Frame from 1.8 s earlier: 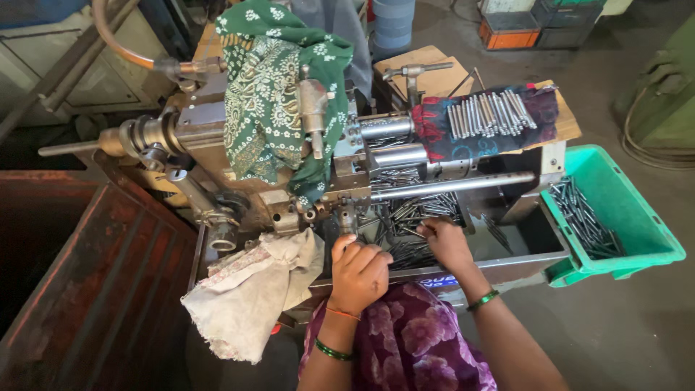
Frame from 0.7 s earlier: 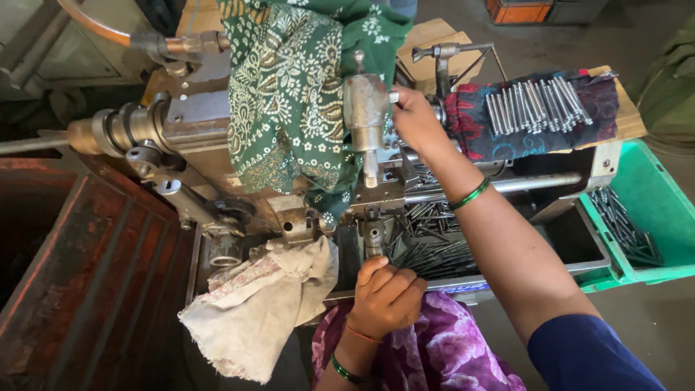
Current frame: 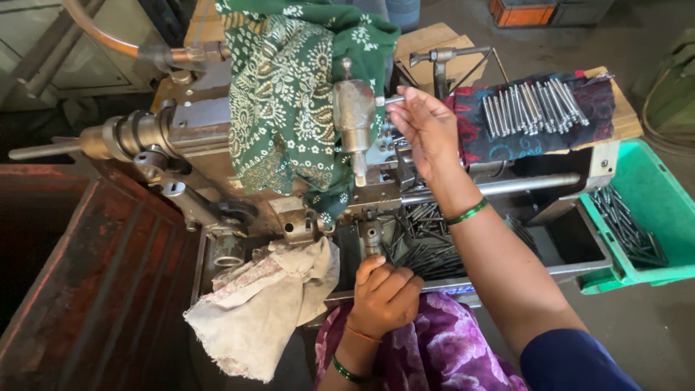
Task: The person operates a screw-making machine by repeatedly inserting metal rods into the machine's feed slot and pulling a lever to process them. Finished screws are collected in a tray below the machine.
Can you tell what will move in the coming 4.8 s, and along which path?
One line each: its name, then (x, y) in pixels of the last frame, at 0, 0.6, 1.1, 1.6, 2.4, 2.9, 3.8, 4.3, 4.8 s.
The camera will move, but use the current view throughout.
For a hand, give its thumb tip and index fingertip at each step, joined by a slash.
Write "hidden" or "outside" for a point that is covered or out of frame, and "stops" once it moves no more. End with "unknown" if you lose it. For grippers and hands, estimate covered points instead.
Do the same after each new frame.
left hand: (412, 281)/(417, 282) (411, 279)/(417, 278) (399, 265)/(412, 255) (386, 259)/(399, 250) stops
right hand: (412, 92)/(401, 90) (390, 105)/(367, 108) (390, 112)/(368, 107) (388, 113)/(367, 106) (388, 116)/(369, 106) (389, 114)/(369, 105) (403, 111)/(390, 101) (528, 88)/(530, 82) (532, 130)/(534, 121)

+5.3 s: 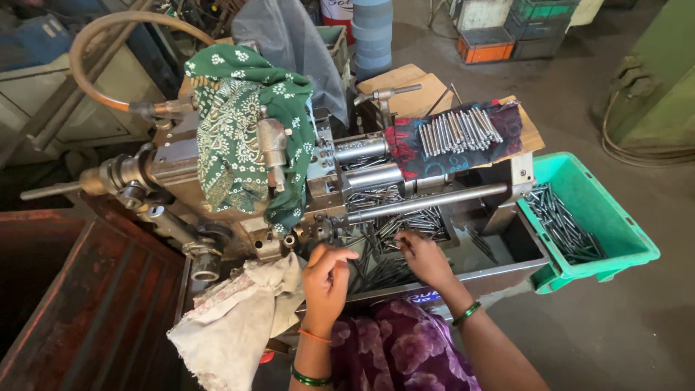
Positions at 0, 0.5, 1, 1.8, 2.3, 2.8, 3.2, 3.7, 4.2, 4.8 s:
right hand: (399, 244)/(398, 236) (395, 253)/(394, 245) stops

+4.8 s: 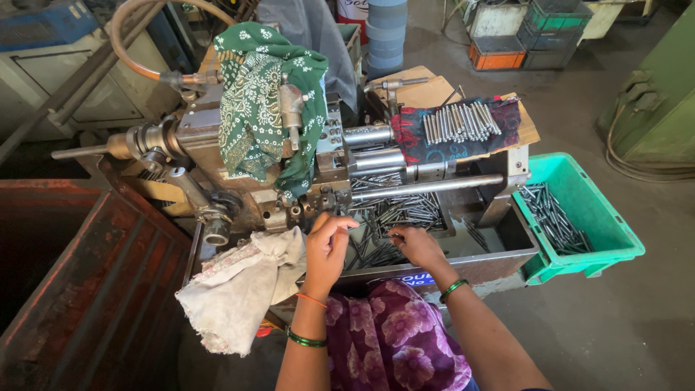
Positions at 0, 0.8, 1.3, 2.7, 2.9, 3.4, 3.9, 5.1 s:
small steel rod: (388, 236) (388, 236) (387, 235) (389, 234) (389, 230) (389, 224) (351, 126) (358, 116)
left hand: (344, 229)/(354, 225) (344, 229)/(353, 224) (345, 230)/(355, 225) (344, 238)/(354, 233) (343, 238)/(353, 234) (343, 239)/(353, 235) (346, 246)/(355, 242) (346, 246)/(355, 242)
right hand: (391, 241)/(390, 234) (392, 242)/(390, 235) (392, 242)/(390, 235) (393, 240)/(391, 231) (394, 237)/(393, 227) (392, 220)/(396, 216) (355, 125)/(359, 124) (371, 106)/(365, 107)

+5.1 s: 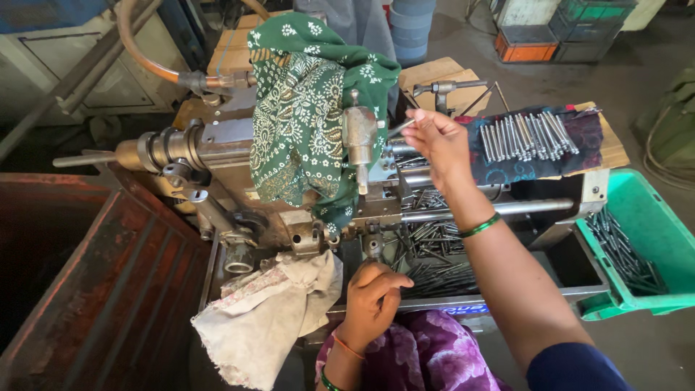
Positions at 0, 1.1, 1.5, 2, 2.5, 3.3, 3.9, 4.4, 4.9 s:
left hand: (394, 285)/(407, 283) (390, 282)/(404, 280) (389, 281)/(404, 277) (389, 277)/(402, 275) (390, 277)/(403, 274) (390, 277)/(403, 271) stops
right hand: (421, 116)/(411, 116) (404, 142)/(374, 133) (399, 142)/(372, 136) (398, 145)/(373, 134) (398, 145)/(371, 135) (399, 146)/(377, 147) (398, 146)/(372, 141) (399, 144)/(381, 129) (491, 120)/(505, 118)

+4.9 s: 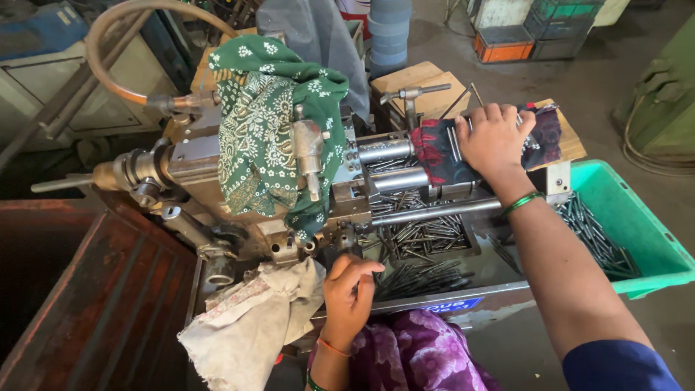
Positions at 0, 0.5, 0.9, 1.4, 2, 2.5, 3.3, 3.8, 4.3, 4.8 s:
off-white cloth rag: (250, 324) (250, 324) (250, 324) (250, 324) (250, 324) (246, 326) outside outside (244, 368) (241, 325)
small steel rod: hidden hidden hidden (477, 173) (434, 264) (382, 318) (227, 304) (227, 304) (227, 304) hidden
left hand: (367, 272)/(379, 266) (365, 272)/(377, 266) (365, 272)/(377, 265) (365, 271)/(376, 267) (347, 287)/(330, 273) (291, 326)/(270, 309) outside outside (258, 381)/(216, 380) (300, 299)/(287, 271)
right hand: (461, 120)/(475, 117) (467, 117)/(480, 120) (468, 119)/(477, 113) (474, 175)/(487, 164) (441, 255)/(443, 246) (399, 296)/(398, 288) (263, 292)/(257, 283) (257, 308)/(255, 296) (315, 281)/(312, 275) (370, 272)/(366, 268)

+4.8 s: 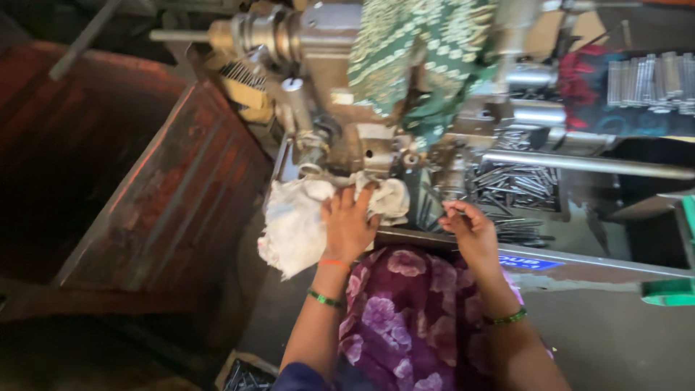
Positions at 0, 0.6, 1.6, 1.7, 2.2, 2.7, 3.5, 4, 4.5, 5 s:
small steel rod: hidden hidden outside outside (599, 159) (483, 217) (486, 216) (536, 152) hidden hidden
left hand: (378, 213)/(373, 182) (497, 201)/(511, 196) (490, 195)/(505, 196) (490, 195)/(505, 196) (487, 197)/(501, 202) (486, 197)/(502, 200) (486, 205)/(500, 206) (489, 207)/(502, 208) (492, 217)/(502, 217) (493, 220)/(502, 217)
right hand: (451, 211)/(446, 205) (487, 213)/(483, 201) outside outside (509, 204)/(509, 196) (482, 222)/(483, 217) (485, 220)/(485, 211) (527, 156)/(531, 152) (510, 61)/(501, 69) (506, 57)/(495, 57)

